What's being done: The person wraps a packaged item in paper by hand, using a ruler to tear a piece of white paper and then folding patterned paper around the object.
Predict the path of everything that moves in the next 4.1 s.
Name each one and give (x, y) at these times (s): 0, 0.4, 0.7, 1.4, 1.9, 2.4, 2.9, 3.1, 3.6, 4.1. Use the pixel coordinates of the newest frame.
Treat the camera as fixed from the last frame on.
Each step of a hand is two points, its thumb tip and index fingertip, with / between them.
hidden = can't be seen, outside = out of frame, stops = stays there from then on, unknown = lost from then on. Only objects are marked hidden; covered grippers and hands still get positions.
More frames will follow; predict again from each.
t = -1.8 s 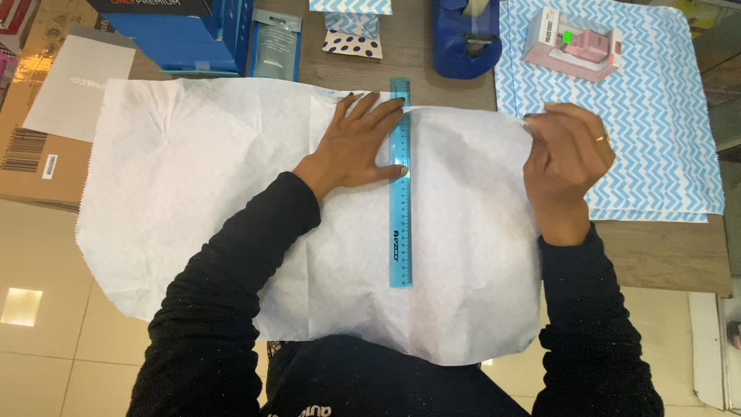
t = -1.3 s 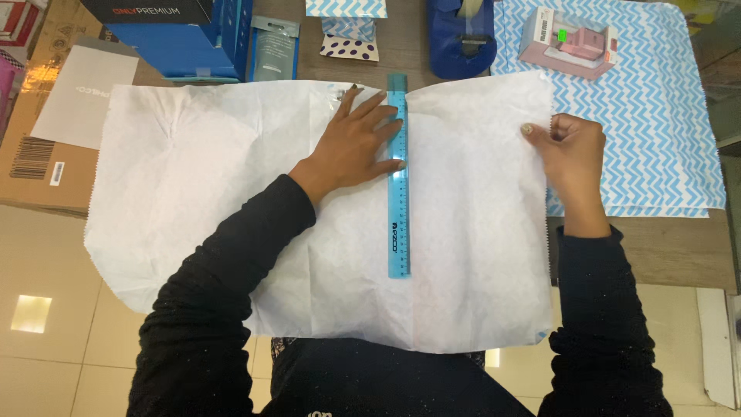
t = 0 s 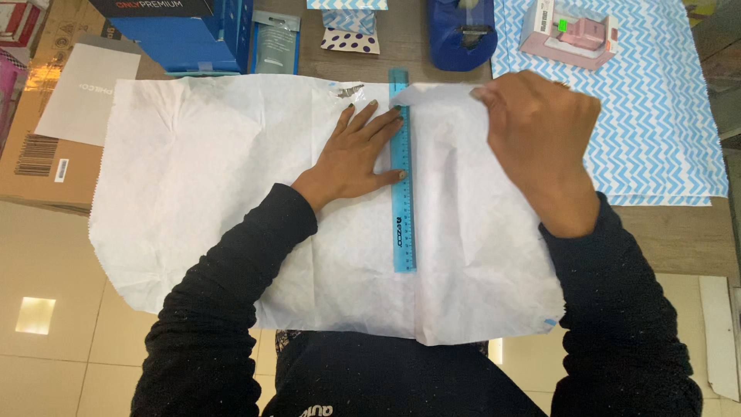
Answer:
small piece of white and blue zigzag paper: (484, 214) (481, 211) (482, 218) (495, 222) (497, 214) (498, 194) (496, 192) (494, 200) (499, 204) (509, 211)
left hand: (404, 175)/(400, 122) (404, 173)/(400, 120) (404, 173)/(400, 122) (403, 171)/(400, 121) (405, 168)/(399, 115) (411, 188)/(403, 144) (415, 203)/(407, 151) stops
right hand: (494, 77)/(504, 106) (537, 115)/(545, 137) (533, 134)/(530, 141) (547, 145)/(540, 163) (535, 148)/(554, 142) (527, 163)/(526, 156) (539, 159)/(536, 150) (540, 168)/(538, 160) (544, 185)/(550, 171) (539, 224)/(566, 183)

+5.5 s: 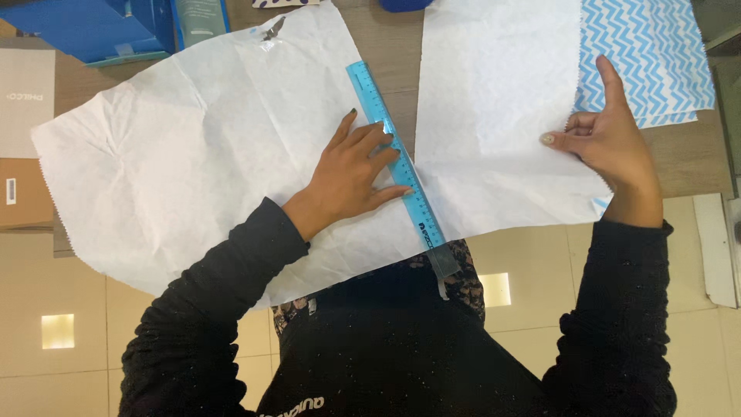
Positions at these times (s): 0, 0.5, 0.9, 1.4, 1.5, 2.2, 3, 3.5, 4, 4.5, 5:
blue plastic ruler: (402, 169) (403, 167) (402, 166) (402, 167) (401, 166) (398, 184) (383, 122) (477, 44) (650, 164) outside outside
large white paper sheet: (232, 162) (232, 160) (230, 159) (230, 162) (229, 162) (236, 164) (249, 172) (267, 148) (610, 88) (641, 114) (663, 95)
small piece of white and blue zigzag paper: (504, 110) (499, 113) (513, 109) (524, 118) (540, 119) (538, 109) stops
left hand: (411, 192)/(395, 156) (416, 194)/(397, 155) (415, 193)/(396, 156) (413, 192)/(395, 155) (413, 192)/(395, 154) (384, 151)/(387, 139) (235, 40)/(232, 36) (303, 25)/outside outside (498, 44)/outside outside
right hand: (545, 139)/(601, 57) (559, 141)/(585, 80) (569, 163)/(608, 93) (575, 182)/(612, 106) (592, 180)/(635, 105) (501, 176)/(537, 128) (451, 188)/(446, 168) (456, 82)/(470, 102) outside (734, 210)/(728, 207) (710, 204)/(710, 202)

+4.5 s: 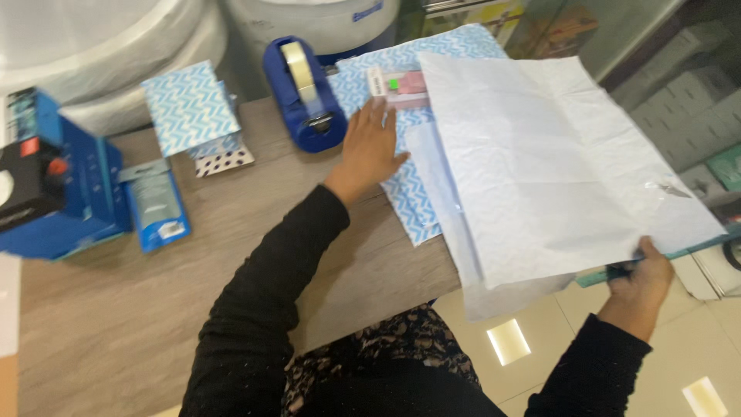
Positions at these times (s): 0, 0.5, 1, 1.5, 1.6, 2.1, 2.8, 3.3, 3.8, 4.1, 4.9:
blue plastic ruler: (660, 256) (663, 247) (654, 243) (624, 166) (614, 125) (491, 139) (484, 158) stops
large white paper sheet: (550, 168) (558, 151) (549, 149) (505, 123) (500, 121) (506, 132) stops
small piece of white and blue zigzag paper: (463, 237) (463, 237) (463, 237) (463, 237) (463, 237) (444, 234) (334, 248) (312, 265) (328, 261) (331, 254) (339, 247)
pink boxed charger: (399, 86) (422, 72) (430, 225) (394, 227) (399, 218) (370, 241) (242, 265) (282, 266) (294, 281) stops
left hand: (407, 153)/(392, 105) (416, 102)/(396, 73) (412, 240)/(431, 213) (382, 241)/(383, 218) (388, 230)/(388, 207) (362, 262)/(361, 226) (272, 304)/(238, 251) (325, 281)/(281, 255) (307, 328)/(271, 245) (295, 323)/(279, 233) (293, 391)/(308, 350)
right hand: (643, 236)/(638, 234) (620, 237)/(621, 234) (610, 226)/(620, 229) (591, 188)/(601, 190) (600, 184)/(622, 183) (495, 171)/(507, 146) (312, 318)/(304, 279) (350, 308)/(351, 262) (345, 330)/(363, 286) (364, 289)/(346, 226) (420, 339)/(403, 321)

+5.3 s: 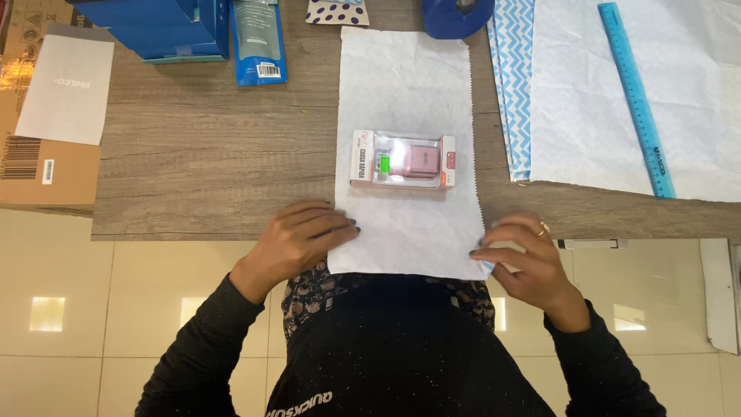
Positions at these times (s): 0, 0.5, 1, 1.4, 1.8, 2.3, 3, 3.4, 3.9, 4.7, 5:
left hand: (345, 235)/(360, 235) (338, 220)/(345, 222) (331, 168)/(341, 182) (335, 164)/(343, 176) (331, 169)/(332, 138) (395, 231)/(418, 163) (367, 225)/(383, 170) (362, 235)/(383, 180) (371, 233)/(383, 176) (368, 233)/(384, 177) (366, 239)/(383, 162)
right hand: (480, 254)/(473, 256) (501, 234)/(509, 234) (488, 166)/(486, 170) (490, 151)/(490, 161) (482, 144)/(481, 156) (438, 227)/(451, 149) (441, 231)/(440, 162) (451, 164)/(420, 131) (446, 170)/(441, 120) (457, 211)/(494, 162) (410, 237)/(413, 207)

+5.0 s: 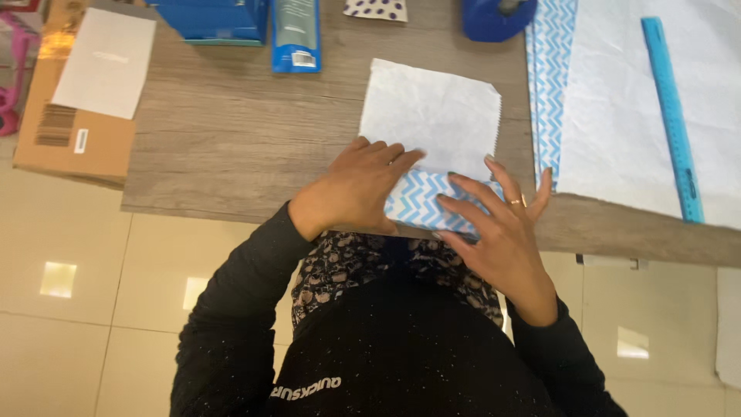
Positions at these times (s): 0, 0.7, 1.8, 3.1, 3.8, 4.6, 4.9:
small piece of white and blue zigzag paper: (427, 155) (422, 154) (431, 139) (424, 136) (423, 138) (428, 138) (433, 149)
left hand: (389, 231)/(413, 156) (354, 199)/(340, 156) (422, 213)/(430, 156) (415, 213)/(427, 155) (404, 212)/(418, 148) (396, 218)/(410, 157) (395, 214)/(409, 155)
right hand: (433, 233)/(439, 203) (441, 229)/(442, 208) (471, 208)/(547, 161) (471, 114)/(482, 108) (453, 217)/(447, 156) (476, 109)/(486, 108) (482, 122)/(493, 97)

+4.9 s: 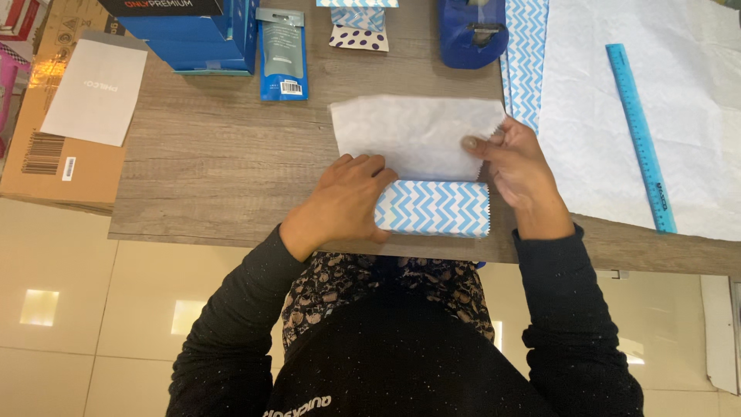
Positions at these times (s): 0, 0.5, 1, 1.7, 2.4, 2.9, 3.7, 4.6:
small piece of white and blue zigzag paper: (417, 171) (425, 186) (419, 187) (416, 214) (417, 208) (417, 193) (419, 196) (415, 204)
left hand: (382, 235)/(394, 178) (394, 222)/(379, 181) (374, 186)/(370, 170) (376, 210)/(374, 215) (368, 199)/(379, 215) (376, 183)/(361, 181) (382, 188)/(371, 183) (367, 220)/(371, 215)
right hand: (462, 145)/(471, 121) (453, 195)/(462, 168) (447, 192)/(456, 172) (455, 192)/(452, 178) (456, 215)/(456, 213) (463, 179)/(465, 163) (466, 240)/(467, 162) (455, 196)/(461, 186)

